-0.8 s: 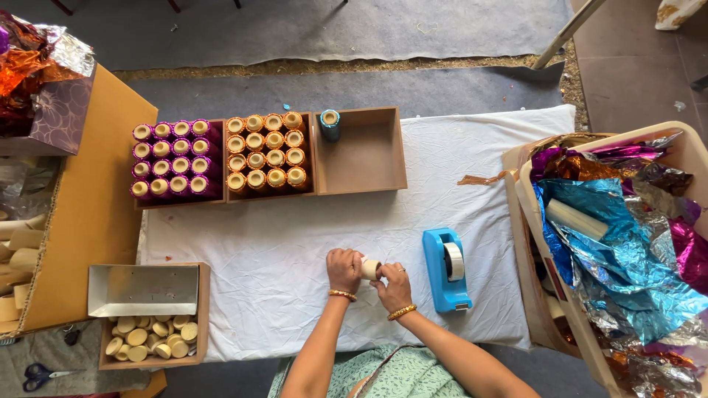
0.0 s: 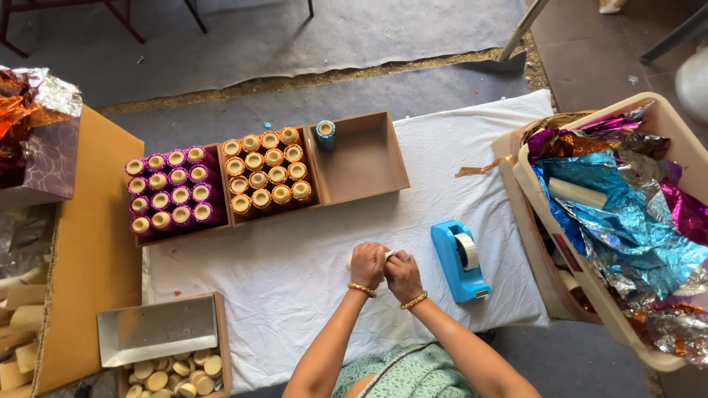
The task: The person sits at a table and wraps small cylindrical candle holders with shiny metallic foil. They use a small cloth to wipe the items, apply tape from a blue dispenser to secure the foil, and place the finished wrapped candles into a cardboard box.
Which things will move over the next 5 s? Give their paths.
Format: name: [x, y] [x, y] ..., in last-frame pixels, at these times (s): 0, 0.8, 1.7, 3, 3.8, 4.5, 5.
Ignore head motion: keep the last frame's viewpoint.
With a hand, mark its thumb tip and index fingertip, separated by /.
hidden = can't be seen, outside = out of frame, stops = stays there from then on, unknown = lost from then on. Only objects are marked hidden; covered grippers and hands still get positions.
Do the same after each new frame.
small white cloth: [389, 254] hidden hidden hidden [381, 252] [365, 251] [355, 251]
left hand: [382, 246]/[386, 254] [362, 247]/[366, 253] [355, 250]/[357, 256] [370, 252]/[372, 258] [375, 246]/[378, 253] [373, 242]/[379, 249] [349, 245]/[363, 250]
right hand: [382, 270]/[385, 270] [371, 272]/[371, 270] [362, 275]/[370, 273] [373, 276]/[376, 275] [376, 268]/[376, 266] [378, 265]/[379, 261] [367, 275]/[378, 271]

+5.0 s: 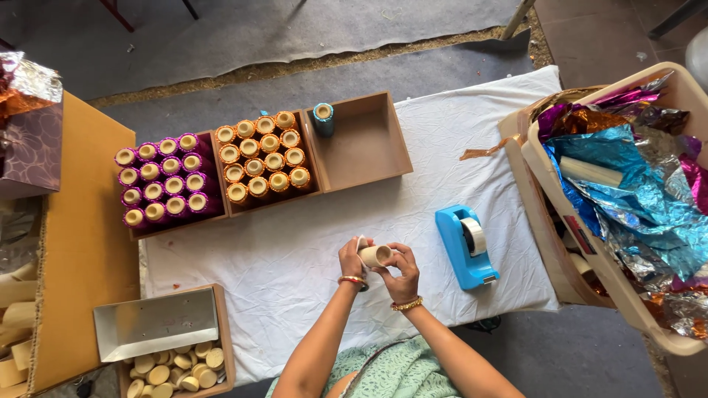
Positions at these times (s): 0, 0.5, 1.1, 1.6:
cream cylindrical candle holder: [375, 256] [370, 270] [371, 256] [376, 257]
left hand: [355, 237]/[369, 242] [364, 261]/[370, 270] [366, 254]/[364, 240] [381, 266]/[386, 260]
right hand: [374, 267]/[385, 263] [363, 284]/[375, 248] [365, 255]/[370, 236] [368, 267]/[368, 254]

